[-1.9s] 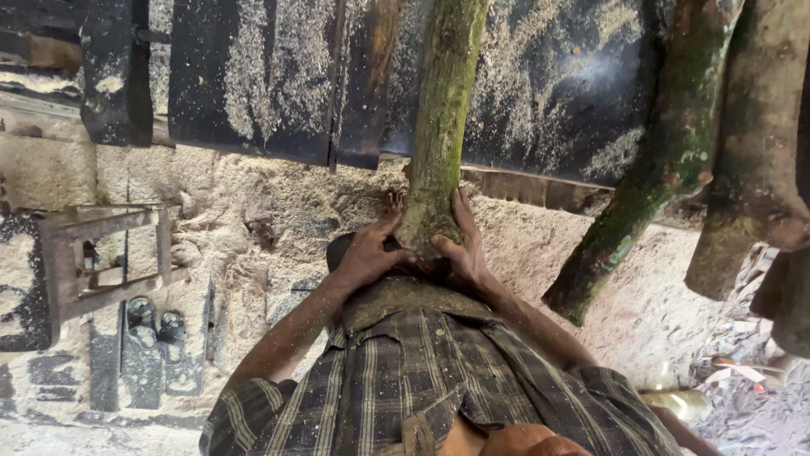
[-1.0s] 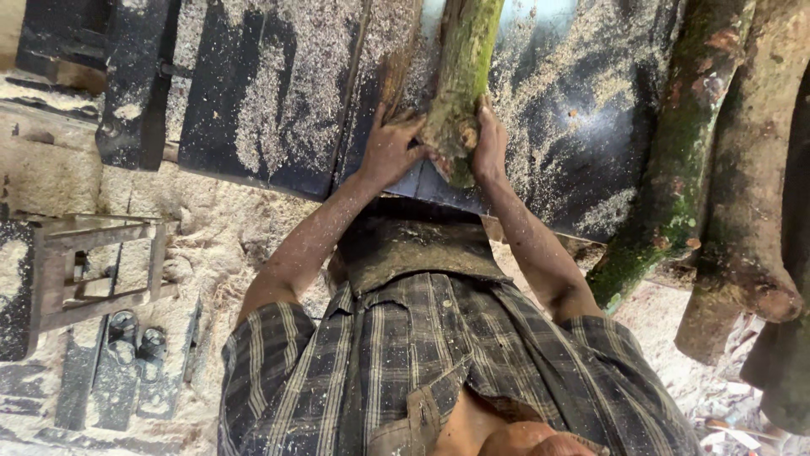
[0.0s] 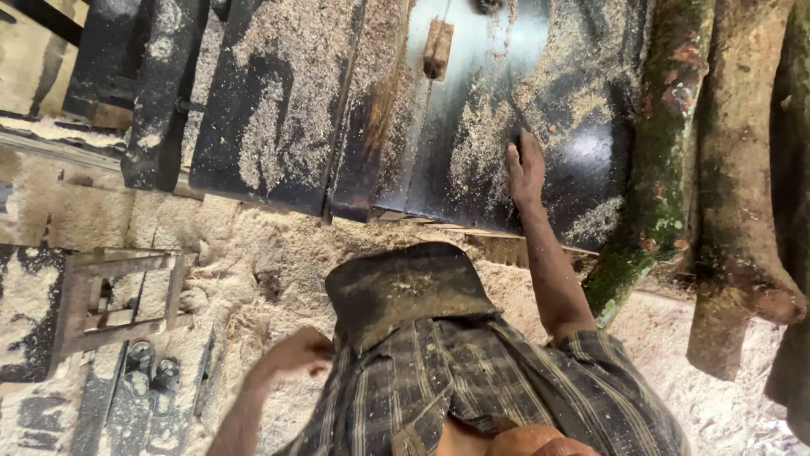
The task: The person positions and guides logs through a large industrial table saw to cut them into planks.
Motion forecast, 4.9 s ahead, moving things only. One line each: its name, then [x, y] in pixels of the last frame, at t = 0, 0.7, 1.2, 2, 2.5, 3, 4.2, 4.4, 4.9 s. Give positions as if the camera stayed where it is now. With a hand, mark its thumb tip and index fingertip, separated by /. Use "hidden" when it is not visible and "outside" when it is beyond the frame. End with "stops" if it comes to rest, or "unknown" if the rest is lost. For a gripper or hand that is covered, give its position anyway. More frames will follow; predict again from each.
slim yellow-green mossy log: [500, 80] [566, 122] [509, 178] [437, 154] [427, 156] [418, 167] hidden hidden hidden
curved dark green mossy log: [662, 158] [662, 158] [662, 158] [662, 158] [662, 158] [662, 158] [552, 266] [501, 214] [467, 168]
left hand: [334, 360]/[325, 371] [325, 427]/[339, 422] [311, 414]/[317, 410] [408, 275]/[398, 242] [401, 294]/[385, 257] [396, 236]/[393, 210] [480, 353]/[458, 276] [402, 288]/[391, 199] [328, 184]/[330, 135]
right hand: [515, 144]/[511, 138] [579, 144]/[581, 108] [501, 222]/[519, 193] [416, 250]/[443, 207] [409, 256]/[430, 217] [412, 197]/[454, 169] [495, 286]/[460, 271] [438, 218]/[396, 214] [429, 152]/[396, 153]

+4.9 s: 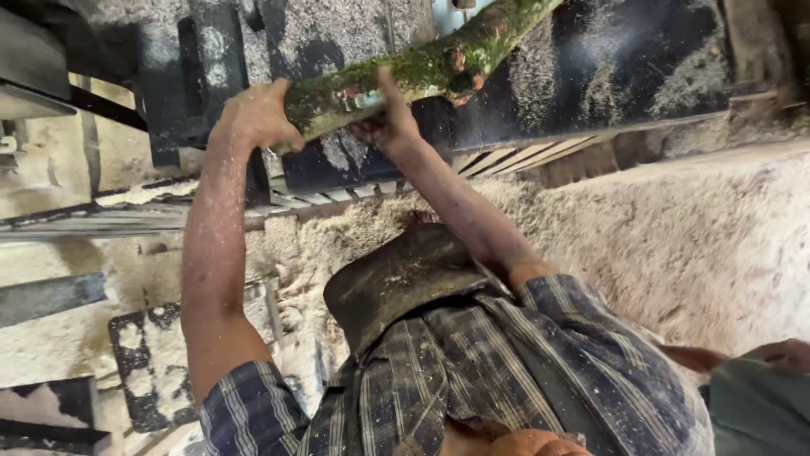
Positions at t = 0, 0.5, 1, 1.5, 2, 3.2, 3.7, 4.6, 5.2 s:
curved dark green mossy log: [418, 70] [368, 43] [297, 2] [426, 122] [460, 149] [420, 2] [416, 21] hidden hidden
dark mossy log section with reddish patches: hidden hidden hidden hidden hidden outside [621, 3] [463, 175] [446, 137]
left hand: [297, 150]/[281, 100] [288, 124]/[262, 77] [296, 60]/[251, 22] [440, 242]/[383, 189] [501, 242]/[466, 197] [440, 49]/[399, 17] [493, 166]/[457, 128] [508, 320]/[466, 263] [490, 284]/[443, 227]
right hand: [379, 72]/[353, 89] [335, 49]/[327, 64] outside/[314, 1] [429, 132]/[436, 125] [463, 234]/[497, 162] outside [590, 46]/outside [475, 303]/[507, 224] [458, 260]/[485, 185]

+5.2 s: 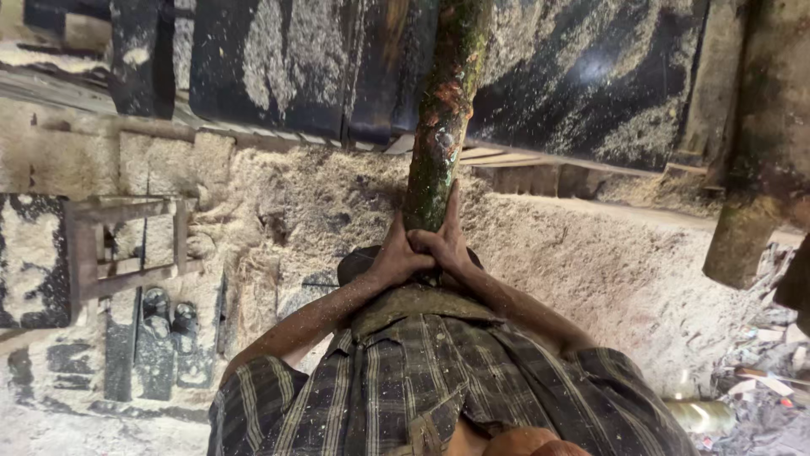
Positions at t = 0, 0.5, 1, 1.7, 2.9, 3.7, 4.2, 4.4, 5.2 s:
dark mossy log section with reddish patches: [445, 120] [438, 82] [442, 24] [441, 8] outside [457, 149] [436, 97] [432, 64] [441, 1]
left hand: [436, 264]/[411, 201] [434, 207]/[406, 154] [445, 99]/[427, 65] [442, 116]/[434, 83] [410, 159]/[389, 122] [432, 292]/[420, 235] [408, 230]/[398, 203] [411, 183]/[400, 157] [416, 86]/[409, 39]
right hand: [417, 233]/[463, 176] [416, 180]/[463, 121] [431, 72]/[475, 23] [451, 59]/[462, 42] outside [425, 236]/[483, 187] [400, 178]/[460, 133] [402, 131]/[461, 86] outside

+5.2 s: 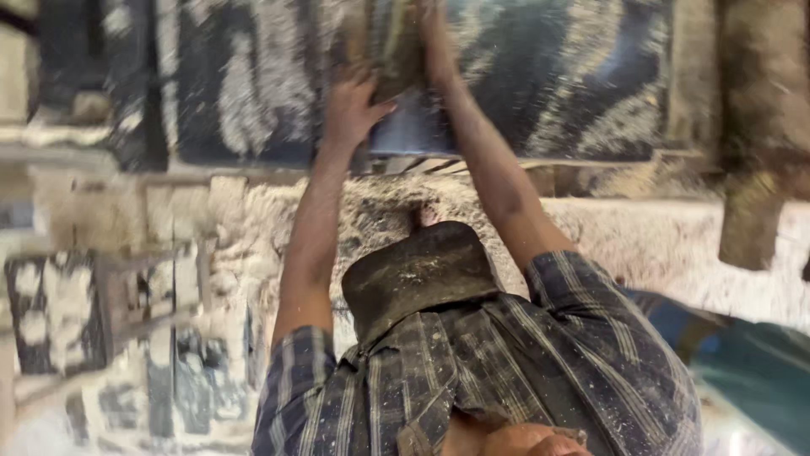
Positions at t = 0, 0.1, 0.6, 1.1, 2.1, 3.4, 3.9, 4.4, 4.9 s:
dark mossy log section with reddish patches: [399, 51] [420, 43] [499, 0] [499, 0] hidden hidden hidden hidden hidden
thick tan log with a knob: [759, 127] [759, 127] [759, 127] [805, 179] [595, 147] [444, 295] [424, 259] [429, 258] [425, 243]
left hand: [397, 110]/[380, 67] [393, 133]/[369, 74] [416, 208]/[413, 173] [426, 242]/[429, 207] [527, 243]/[520, 217] [498, 363]/[470, 309] [496, 345]/[459, 288] [509, 334]/[478, 283] [498, 342]/[469, 284]
right hand: [426, 0]/outside [427, 74]/[445, 38] [808, 269]/[790, 268] [748, 262]/[738, 242] [512, 228]/[551, 184] [470, 351]/[488, 285] [458, 331]/[474, 264] [476, 322]/[490, 255] [467, 323]/[486, 259]

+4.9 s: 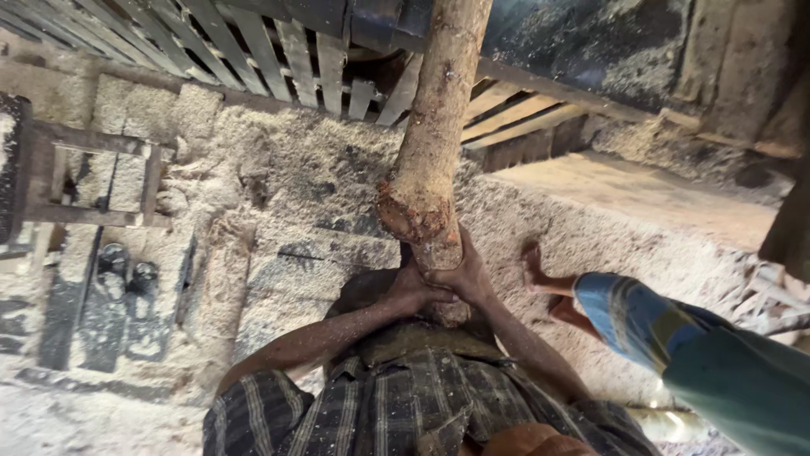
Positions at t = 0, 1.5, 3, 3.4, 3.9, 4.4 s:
thick tan log with a knob: [437, 139] [421, 109] [447, 32] outside outside [554, 66]
left hand: [457, 300]/[438, 243] [447, 245]/[439, 215] [463, 86]/[448, 83] [484, 22]/[474, 25] [527, 124]/[516, 79] [489, 214]/[481, 188]
right hand: [428, 280]/[460, 223] [423, 221]/[443, 170] [438, 55]/[460, 8] outside outside [539, 110]/[584, 77]

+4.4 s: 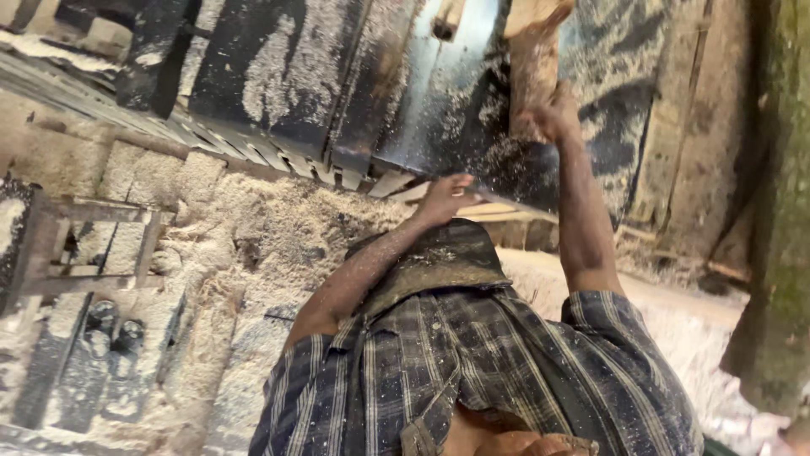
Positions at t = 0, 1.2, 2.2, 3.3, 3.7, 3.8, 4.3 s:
thick tan log with a knob: [535, 63] [439, 182] [466, 62] [428, 226] [429, 224] [429, 226] [430, 262]
left hand: [479, 198]/[471, 178] [437, 235]/[447, 238] [396, 182]/[408, 192] [407, 368]/[418, 326] [414, 358]/[415, 316] [414, 361]/[417, 319] [414, 417]/[417, 357]
right hand: [524, 104]/[563, 73] [443, 267]/[465, 221] [483, 34]/[466, 39] [418, 356]/[451, 299] [422, 340]/[454, 291] [422, 346]/[454, 294] [421, 403]/[457, 331]

